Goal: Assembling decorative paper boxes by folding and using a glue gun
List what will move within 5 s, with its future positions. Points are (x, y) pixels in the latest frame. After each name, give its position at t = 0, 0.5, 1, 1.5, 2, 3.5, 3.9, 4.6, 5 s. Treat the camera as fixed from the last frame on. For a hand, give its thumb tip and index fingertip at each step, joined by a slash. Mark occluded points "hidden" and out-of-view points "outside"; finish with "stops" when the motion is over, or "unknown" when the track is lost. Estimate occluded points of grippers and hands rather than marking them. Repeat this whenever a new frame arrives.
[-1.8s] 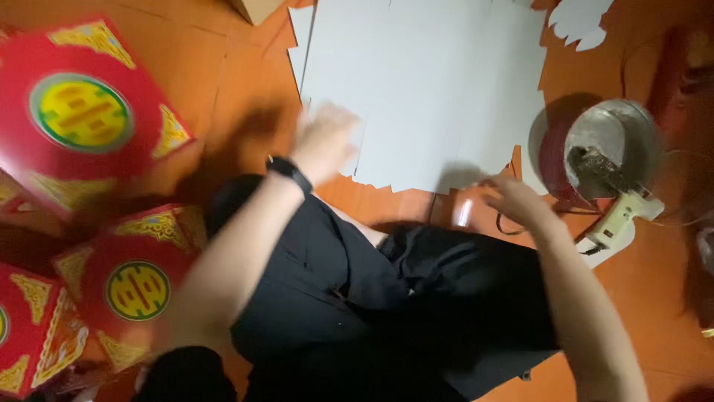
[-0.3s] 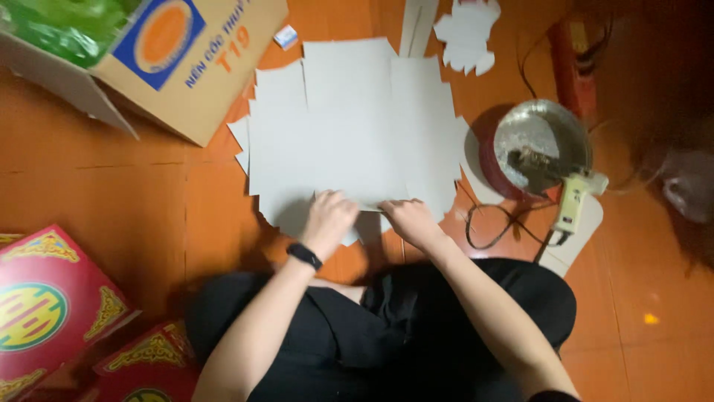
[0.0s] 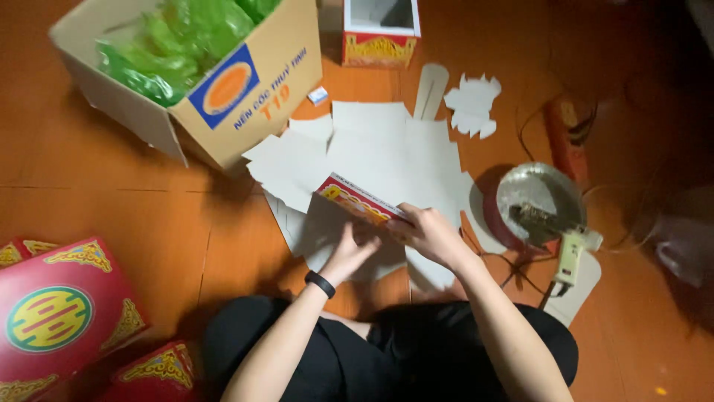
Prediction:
red and gold printed cardboard box blank with white back: (363, 190) (378, 218) (374, 196) (377, 199) (375, 196) (386, 181) (394, 183) (409, 191) (396, 188)
left hand: (384, 236)/(367, 224) (366, 217)/(366, 210) (366, 236)/(363, 247) (356, 238)/(346, 237) (336, 226)/(324, 231) (359, 242)/(356, 221) (332, 273)/(356, 229) (342, 212)/(318, 191) (326, 199)/(304, 194)
right hand: (393, 226)/(395, 223) (382, 214)/(388, 219) (368, 266)/(368, 238) (364, 291)/(377, 254) (380, 265)/(376, 248) (425, 243)/(406, 230) (437, 233)/(433, 225) (396, 271)/(403, 268) (344, 246)/(338, 227)

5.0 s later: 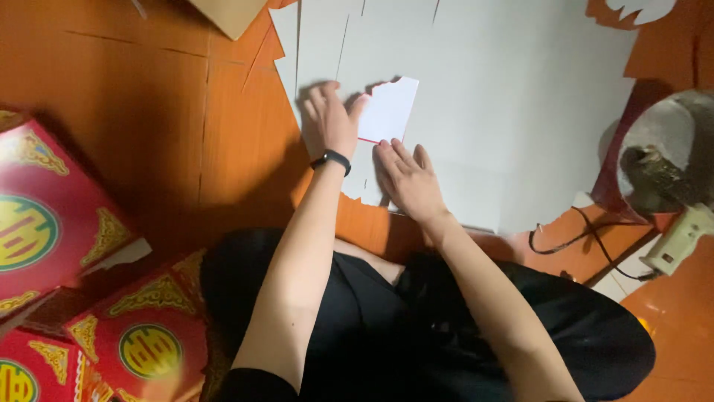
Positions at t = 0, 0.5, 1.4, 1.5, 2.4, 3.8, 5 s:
red and gold printed cardboard box blank with white back: (480, 106) (484, 105) (476, 134) (472, 135) (438, 98) (437, 118) (453, 130)
left hand: (366, 101)/(335, 86) (351, 102)/(345, 96) (429, 126)/(434, 127) (433, 130)/(427, 135) (380, 135)/(362, 134) (331, 83)/(304, 100) (380, 172)/(365, 138)
right hand: (381, 174)/(377, 147) (362, 155)/(358, 126) (435, 194)/(435, 191) (435, 199)/(425, 197) (408, 210)/(416, 171) (375, 227)/(375, 205) (360, 235)/(367, 199)

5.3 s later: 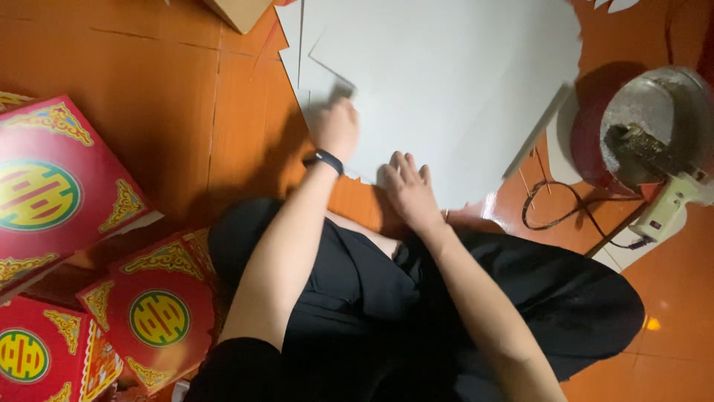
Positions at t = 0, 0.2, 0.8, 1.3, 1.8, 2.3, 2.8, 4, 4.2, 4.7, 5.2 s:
red and gold printed cardboard box blank with white back: (441, 84) (444, 81) (448, 85) (449, 81) (445, 76) (439, 71) (443, 91) (419, 110) (420, 106) (426, 80) (431, 110)
left hand: (352, 110)/(350, 114) (350, 94)/(350, 97) (381, 148)/(375, 142) (365, 145)/(350, 127) (347, 113)/(332, 106) (343, 116)/(335, 105) (362, 109)/(363, 121) (408, 92)/(401, 102) (402, 95)/(395, 101) (375, 59)/(367, 82) (360, 91)/(344, 103)
right hand: (391, 190)/(385, 167) (401, 184)/(401, 175) (404, 164)/(411, 163) (418, 175)/(429, 166) (422, 181)/(425, 173) (399, 192)/(404, 175) (423, 194)/(428, 182) (426, 111)/(433, 100) (423, 119)/(431, 106) (442, 92)/(442, 81) (380, 136)/(371, 111)

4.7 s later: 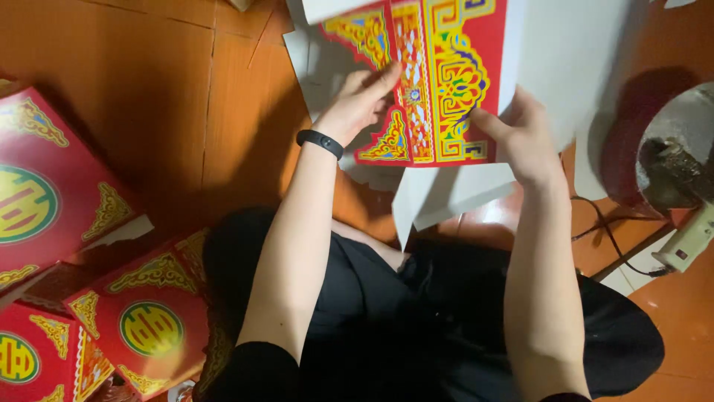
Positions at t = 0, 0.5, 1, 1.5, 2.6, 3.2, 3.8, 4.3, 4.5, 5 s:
red and gold printed cardboard box blank with white back: (457, 95) (454, 117) (457, 123) (451, 120) (514, 234) (565, 264) (485, 100) (496, 102) (487, 107) (484, 103)
left hand: (400, 70)/(387, 92) (374, 89)/(355, 101) (396, 119)/(387, 66) (399, 147)/(382, 70) (523, 230)/(499, 175) (461, 282)/(491, 289) (367, 180)/(399, 146) (382, 124)/(368, 85) (379, 126)/(366, 84) (342, 67)/(347, 73)
right hand: (474, 110)/(475, 94) (394, 143)/(386, 115) (399, 175)/(394, 151) (454, 145)/(443, 147) (558, 246)/(616, 223) (708, 300)/outside (447, 225)/(443, 185) (451, 208)/(452, 182) (376, 190)/(389, 149) (375, 165)/(381, 150)

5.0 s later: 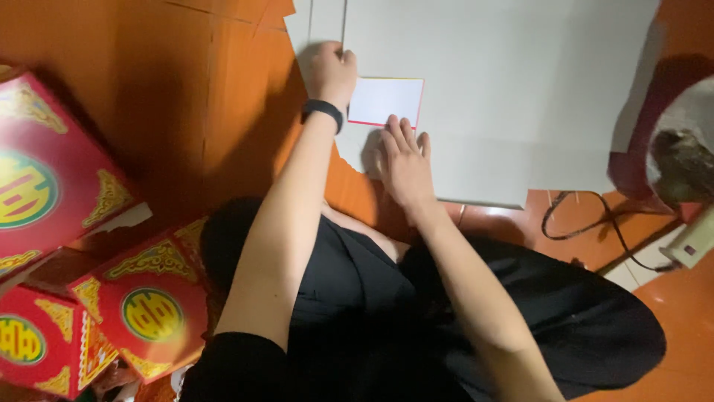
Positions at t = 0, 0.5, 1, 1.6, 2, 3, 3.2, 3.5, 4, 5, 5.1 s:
red and gold printed cardboard box blank with white back: (491, 89) (487, 91) (481, 129) (437, 83) (442, 85) (439, 54) (457, 71) (457, 69) (455, 73) (462, 73) (457, 70)
left hand: (345, 52)/(350, 58) (362, 77)/(353, 82) (431, 108)/(445, 91) (421, 118)/(418, 134) (385, 124)/(368, 135) (322, 18)/(334, 64) (343, 81)/(335, 68) (358, 108)/(368, 94) (399, 155)/(391, 115) (347, 101)/(332, 82) (344, 102)/(347, 75)
right hand: (377, 153)/(383, 137) (362, 197)/(386, 166) (449, 191)/(450, 186) (403, 174)/(417, 136) (397, 196)/(418, 149) (405, 113)/(443, 109) (370, 208)/(384, 160) (381, 184)/(395, 154) (473, 192)/(504, 177) (423, 190)/(425, 183) (432, 189)/(432, 181)

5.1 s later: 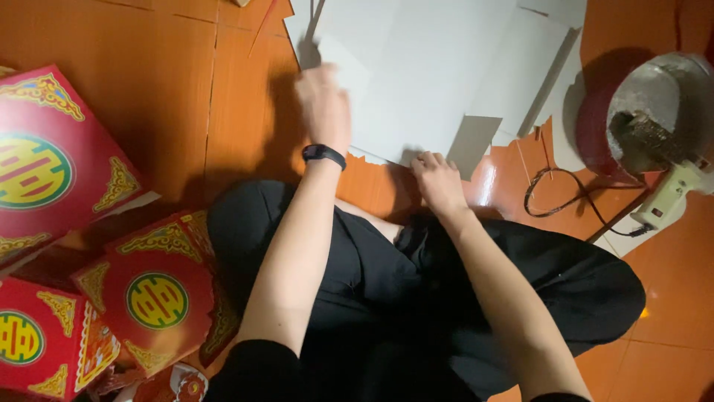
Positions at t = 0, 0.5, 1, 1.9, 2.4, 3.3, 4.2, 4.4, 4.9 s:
red and gold printed cardboard box blank with white back: (435, 61) (438, 65) (431, 60) (452, 91) (460, 96) (472, 90) (487, 111) (489, 108) (490, 97)
left hand: (336, 94)/(338, 70) (389, 140)/(370, 109) (332, 79)/(309, 86) (369, 62)/(370, 74) (409, 67)/(418, 28) (370, 101)/(371, 91) (385, 102)/(384, 94) (385, 104)/(384, 97) (399, 96)/(390, 90)
right hand: (421, 174)/(420, 167) (418, 154)/(438, 139) (417, 176)/(415, 145) (448, 105)/(450, 107) (460, 101)/(461, 100) (393, 70)/(403, 89) (513, 102)/(513, 115) (563, 214)/(580, 228) (589, 301)/(591, 293)

